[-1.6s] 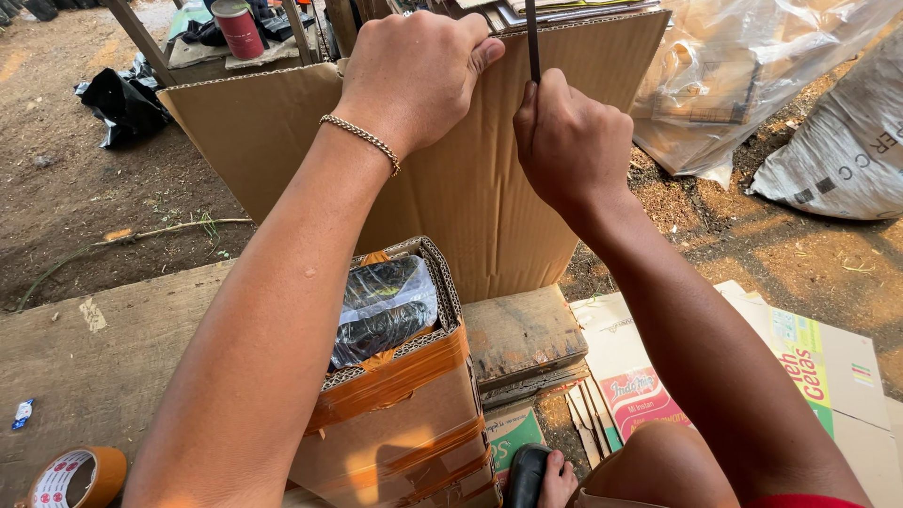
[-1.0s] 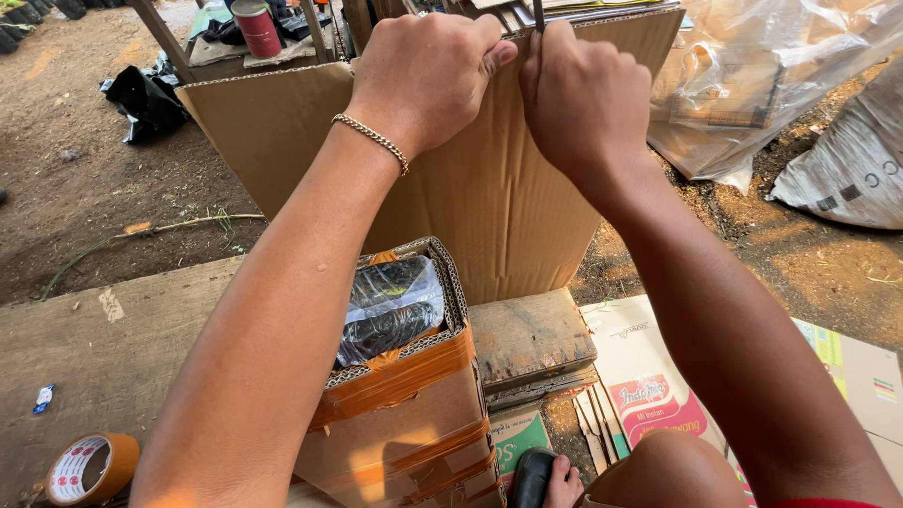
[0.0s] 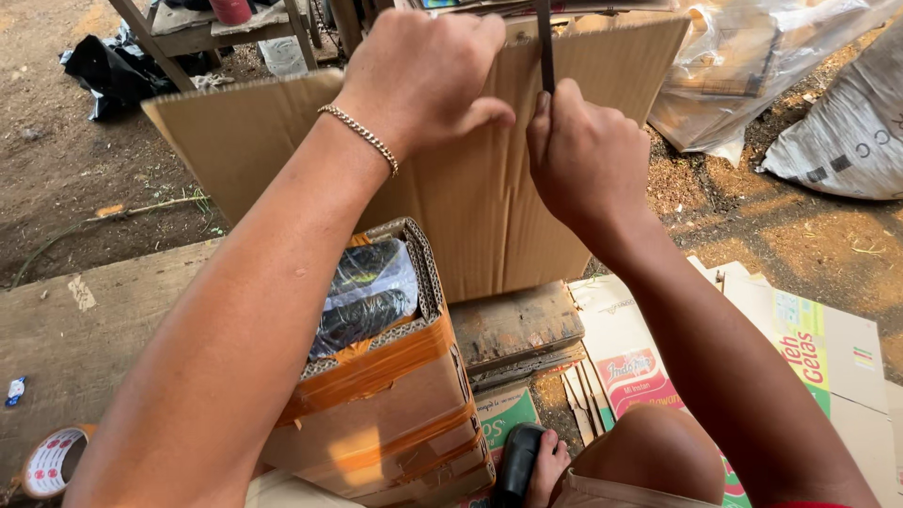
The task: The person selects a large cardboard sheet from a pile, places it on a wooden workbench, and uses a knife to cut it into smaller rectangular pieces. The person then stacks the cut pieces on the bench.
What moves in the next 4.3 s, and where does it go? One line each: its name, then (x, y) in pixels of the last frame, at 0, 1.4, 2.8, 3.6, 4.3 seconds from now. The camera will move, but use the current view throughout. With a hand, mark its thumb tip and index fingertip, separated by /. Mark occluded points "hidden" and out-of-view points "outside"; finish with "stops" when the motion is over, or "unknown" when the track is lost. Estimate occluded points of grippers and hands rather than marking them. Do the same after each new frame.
thin dark knife: (546, 63) (532, 49) (529, 24) (532, 76) (536, 132)
left hand: (509, 117)/(467, 54) (508, 44)/(476, 48) (527, 24)/(488, 31) (523, 26)/(484, 30) (559, 44)/(512, 25)
right hand: (543, 98)/(561, 119) (536, 93)/(556, 124) (538, 62)/(560, 96) (535, 87)/(559, 125) (542, 155)/(572, 189)

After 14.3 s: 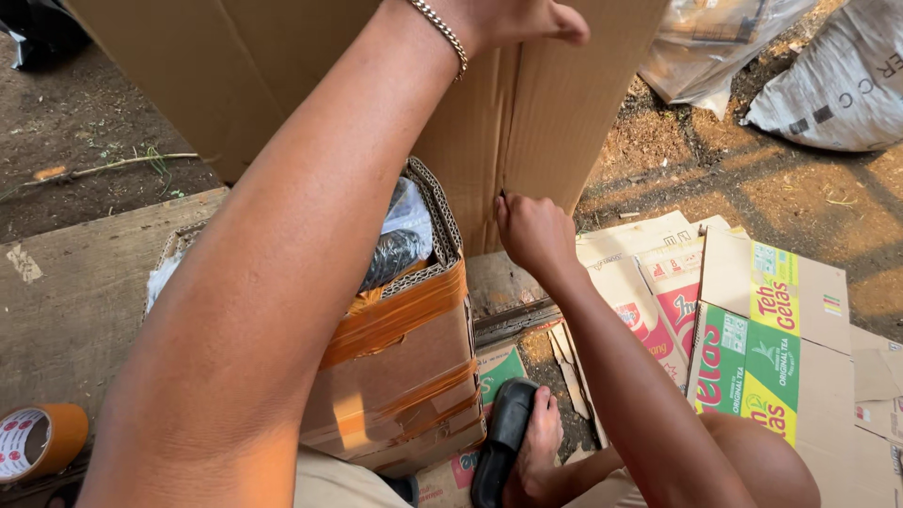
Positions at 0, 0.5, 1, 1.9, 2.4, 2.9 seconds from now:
large brown cardboard sheet: hidden (450, 115) (437, 116) (449, 126) (454, 108) (451, 96)
thin dark knife: (504, 196) (498, 190) (498, 215) (496, 211) (495, 229) (498, 244)
right hand: (499, 200)/(513, 222) (495, 191)/(509, 217) (497, 228)/(512, 249) (492, 225)/(505, 245) (493, 248)/(506, 265) (500, 259)/(514, 275)

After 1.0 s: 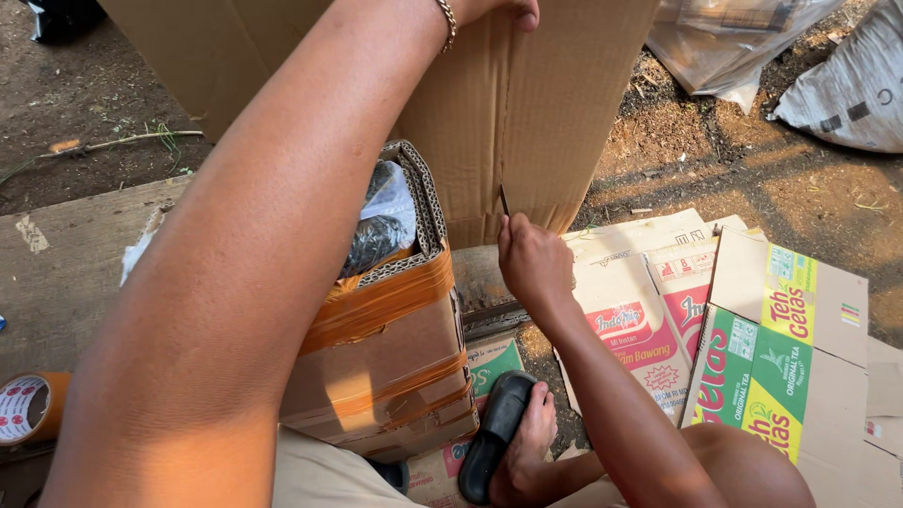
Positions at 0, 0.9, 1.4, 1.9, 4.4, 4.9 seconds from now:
large brown cardboard sheet: (444, 99) (455, 109) (461, 90) (457, 77) hidden (524, 54)
thin dark knife: (505, 205) (503, 201) (502, 219) (505, 235) (600, 152) (683, 26)
left hand: (531, 1)/(524, 26) (542, 12)/(537, 9) (536, 9)/(525, 2) (529, 3)/outside unknown
right hand: (503, 218)/(517, 241) (499, 216)/(511, 236) (499, 238)/(511, 257) (506, 250)/(520, 268) (561, 183)/(543, 188) (642, 66)/(616, 99)

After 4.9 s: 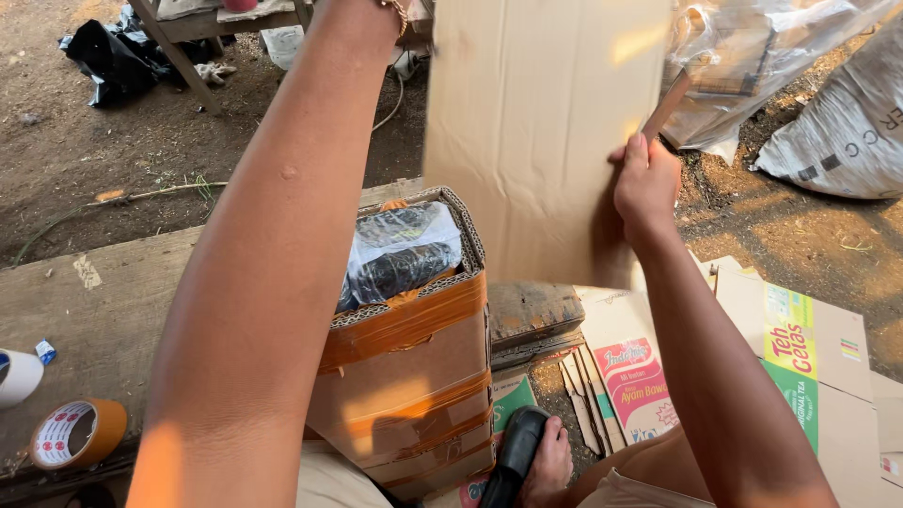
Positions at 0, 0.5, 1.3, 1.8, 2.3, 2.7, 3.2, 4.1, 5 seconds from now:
large brown cardboard sheet: (536, 127) (542, 230) (497, 201) stops
long cardboard strip: hidden hidden (439, 233) (476, 206) (502, 388) (534, 395) (503, 334) (518, 341) (593, 325)
thin dark knife: (666, 106) (574, 228) (286, 126) (351, 176) (476, 391) (483, 384) (325, 428) (303, 399) (600, 375)
cardboard box with orange tape: (406, 339) (406, 339) (406, 339) (447, 334) (422, 435) (430, 420) (461, 474) stops
right hand: (635, 136)/(614, 162) (568, 235)/(573, 242) (321, 176)/(337, 170) (377, 191)/(382, 168) (522, 382)/(461, 348) (548, 379)/(498, 330) (396, 419)/(323, 376) (367, 419)/(316, 381) (644, 327)/(637, 309)

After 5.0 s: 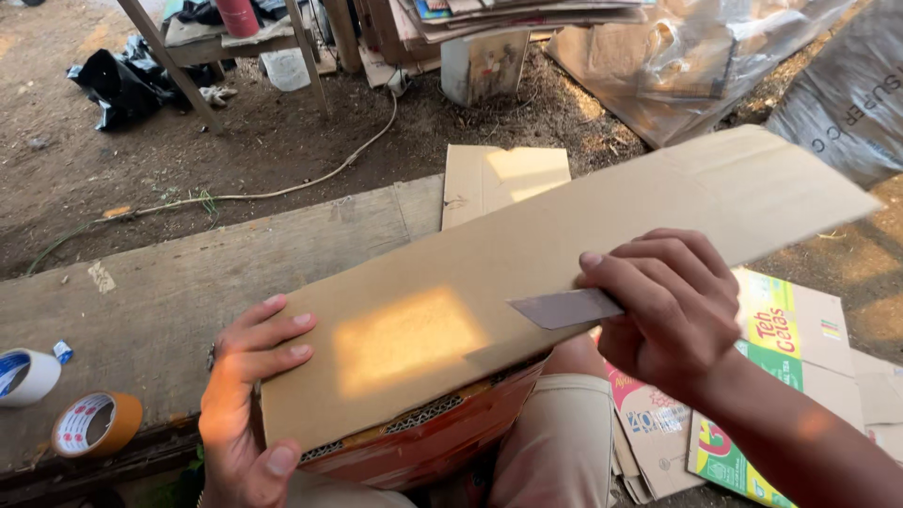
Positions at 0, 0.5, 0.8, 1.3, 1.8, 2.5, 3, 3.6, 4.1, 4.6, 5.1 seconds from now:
long cardboard strip: (564, 268) (505, 158) (464, 184) (440, 215) (365, 231) (403, 246) (356, 245) (370, 256) stops
thin dark knife: (571, 308) (622, 14) (455, 49) (373, 117) (502, 180) (401, 211) (362, 240) (367, 235) (366, 236) (349, 243) (349, 237)
left hand: (292, 437)/(304, 347) (248, 274)/(296, 266) (394, 403)/(389, 382) (393, 200)/(389, 197) (342, 225)/(339, 229) (381, 239)/(380, 241) (337, 239)/(335, 241) (349, 250)/(347, 251) (340, 263)/(345, 253) stops
right hand: (604, 268)/(597, 252) (608, 61)/(598, 53) (467, 82)/(469, 89) (391, 141)/(403, 146) (502, 186)/(495, 195) (408, 220)/(399, 236) (371, 257)/(371, 266) (368, 258)/(381, 271) (373, 258)/(391, 271) (360, 265)/(377, 273) (358, 260)/(375, 268)

